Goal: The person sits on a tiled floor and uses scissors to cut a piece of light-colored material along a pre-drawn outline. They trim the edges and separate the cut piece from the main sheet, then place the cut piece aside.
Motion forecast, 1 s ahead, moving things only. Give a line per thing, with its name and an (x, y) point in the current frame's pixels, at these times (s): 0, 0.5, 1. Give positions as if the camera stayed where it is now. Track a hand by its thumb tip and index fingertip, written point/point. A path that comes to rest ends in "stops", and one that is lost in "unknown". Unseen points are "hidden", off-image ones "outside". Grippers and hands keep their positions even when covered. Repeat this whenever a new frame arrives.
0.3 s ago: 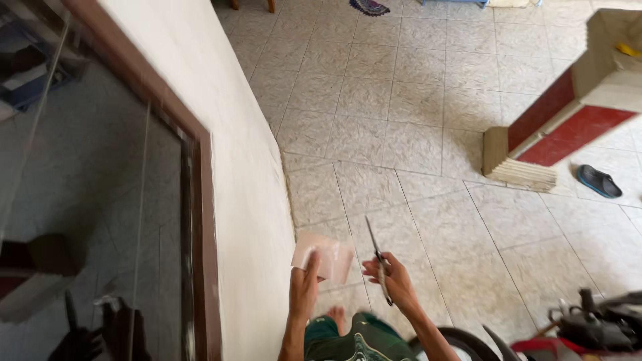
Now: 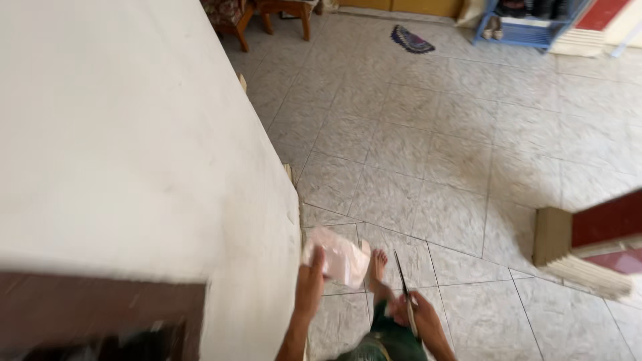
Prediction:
pale pink sheet of material: (337, 257) (293, 106) (260, 27)
metal scissors: (405, 293) (333, 83) (275, 19)
left hand: (318, 251)/(329, 248) (291, 103)/(293, 106) (255, 17)/(255, 23)
right hand: (399, 299)/(398, 298) (327, 88)/(329, 87) (272, 24)/(272, 24)

